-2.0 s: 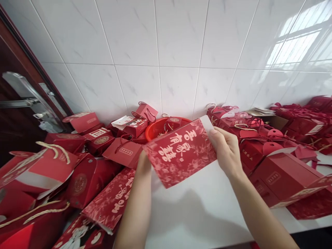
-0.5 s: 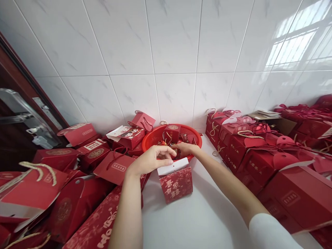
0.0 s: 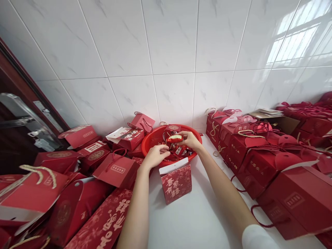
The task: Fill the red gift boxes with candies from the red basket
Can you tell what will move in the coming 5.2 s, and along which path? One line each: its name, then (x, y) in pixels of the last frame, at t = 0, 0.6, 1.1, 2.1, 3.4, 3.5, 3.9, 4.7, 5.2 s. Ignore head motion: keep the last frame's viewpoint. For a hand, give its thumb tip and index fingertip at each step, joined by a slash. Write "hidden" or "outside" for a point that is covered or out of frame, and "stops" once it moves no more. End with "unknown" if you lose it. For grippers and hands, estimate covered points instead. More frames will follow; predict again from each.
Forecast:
bunch of red wrapped candy packets: (175, 139) (178, 136) (184, 129) (175, 136) (175, 139) (175, 139) (168, 139) stops
left hand: (170, 152)/(170, 148) (178, 163)/(179, 162) (173, 143)/(173, 146) (177, 142)/(174, 136) (176, 140)/(174, 136) (176, 140)/(174, 137) (167, 136)/(165, 135) (165, 136)/(163, 136) (168, 134)/(166, 134)
right hand: (176, 145)/(175, 136) (179, 142)/(178, 132) (182, 134)/(184, 127) (176, 143)/(173, 130) (180, 131)/(182, 135) (180, 130)/(182, 136) (183, 139)/(182, 139) (183, 141)/(181, 137) (185, 135)/(179, 131)

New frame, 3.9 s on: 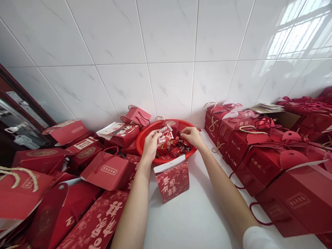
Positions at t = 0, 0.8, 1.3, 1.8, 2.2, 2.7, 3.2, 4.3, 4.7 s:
bunch of red wrapped candy packets: (164, 136) (163, 136) (164, 135) (170, 129) (172, 130) (170, 133) (171, 131) (172, 156) hidden
left hand: (163, 133)/(162, 132) (161, 132)/(160, 133) (165, 130)/(162, 131) (168, 126)/(165, 121) (172, 126)/(168, 123) (171, 126)/(169, 125) (171, 132)/(167, 122) (172, 179)/(174, 162) (172, 180)/(175, 162)
right hand: (181, 135)/(179, 135) (181, 137)/(179, 134) (183, 132)/(177, 127) (171, 132)/(172, 128) (176, 133)/(175, 130) (177, 128)/(174, 132) (178, 129)/(177, 131) (174, 153)/(176, 156) (167, 154)/(170, 156)

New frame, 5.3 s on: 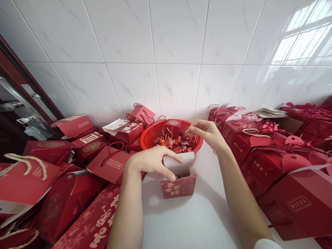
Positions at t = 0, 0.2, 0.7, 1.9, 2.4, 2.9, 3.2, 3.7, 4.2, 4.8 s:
red floral gift bag with gold characters: (178, 182) (182, 182) (179, 159) hidden hidden outside outside outside outside hidden
red floral gift bag with gold characters: (98, 219) (98, 219) (98, 219) (98, 219) (98, 219) (98, 219) (85, 240) (160, 183) (167, 176) (166, 175)
left hand: (175, 181)/(183, 163) (178, 179)/(184, 164) (173, 139)/(177, 130) (179, 146)/(188, 144) (179, 153)/(185, 153) (241, 235)/(261, 246) outside (164, 150)/(165, 142) (167, 161)/(170, 159) (171, 160)/(172, 162)
right hand: (188, 128)/(190, 132) (188, 131)/(189, 134) (187, 131)/(187, 144) unknown

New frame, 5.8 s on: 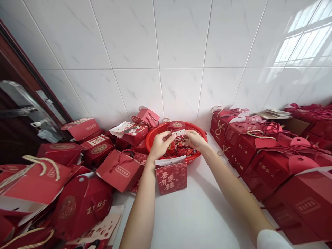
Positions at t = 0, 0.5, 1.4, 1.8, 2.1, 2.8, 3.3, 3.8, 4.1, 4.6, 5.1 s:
red floral gift bag with gold characters: (171, 176) (171, 176) (171, 176) (171, 176) (171, 176) (171, 176) (171, 176) (171, 176) (171, 176) (175, 174) (186, 178)
bunch of white and red candy packets: (178, 136) (178, 132) (175, 134) (175, 134) (175, 135) (176, 134) (174, 133) (177, 129) (182, 134) (184, 148) (184, 148)
left hand: (178, 135)/(177, 136) (179, 136)/(177, 135) (177, 136)/(172, 138) (177, 136)/(172, 138) (175, 135)/(171, 136) (173, 133)/(173, 134) (175, 136)/(173, 134) (178, 134)/(171, 118) (171, 156)/(170, 149) (175, 165)/(176, 157) (179, 157)/(179, 160)
right hand: (178, 131)/(180, 134) (179, 133)/(180, 134) (194, 153)/(185, 149) (186, 148)/(185, 145) (183, 143)/(186, 141) (182, 131)/(184, 131) (181, 132)/(183, 131) (181, 129)/(177, 132) (187, 133)/(185, 138) (188, 146)/(191, 151) (186, 144)/(195, 149)

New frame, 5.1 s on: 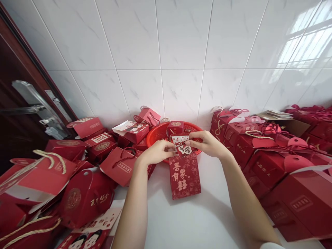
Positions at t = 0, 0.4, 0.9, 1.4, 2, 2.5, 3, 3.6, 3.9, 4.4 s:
red floral gift bag with gold characters: (185, 176) (188, 180) (181, 175) (182, 174) (179, 175) (178, 180) (178, 180) (180, 179) (181, 177) (181, 170)
bunch of white and red candy packets: (183, 146) (185, 146) (181, 156) hidden hidden hidden hidden hidden hidden hidden
small red wrapped candy: hidden hidden hidden hidden hidden hidden (184, 140) (178, 152) hidden hidden
left hand: (178, 155)/(178, 158) (176, 165)/(181, 161) (174, 166)/(182, 155) (172, 165)/(181, 153) (170, 167)/(178, 157) (169, 173)/(178, 167) (169, 172)/(178, 166) (171, 170)/(178, 160) (171, 167)/(180, 159) (174, 157)/(182, 147)
right hand: (184, 142)/(194, 147) (186, 143)/(199, 147) (182, 150)/(186, 153) (179, 145)/(180, 147) (187, 138)/(184, 140) (191, 147)/(186, 145) (186, 146)/(189, 141) (182, 152)/(179, 147) (179, 155)/(178, 152) (191, 154)/(196, 152)

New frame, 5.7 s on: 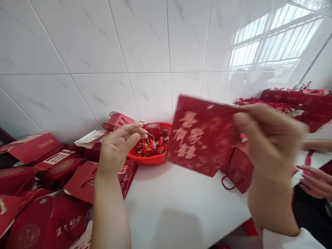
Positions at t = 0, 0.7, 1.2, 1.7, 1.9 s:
red floral gift bag with gold characters: (201, 136) (255, 155) (290, 167) (274, 183) (274, 183)
left hand: (141, 133)/(142, 126) (151, 139)/(149, 133) (129, 134)/(128, 129) (84, 129)/(77, 126) (65, 135)/(56, 132)

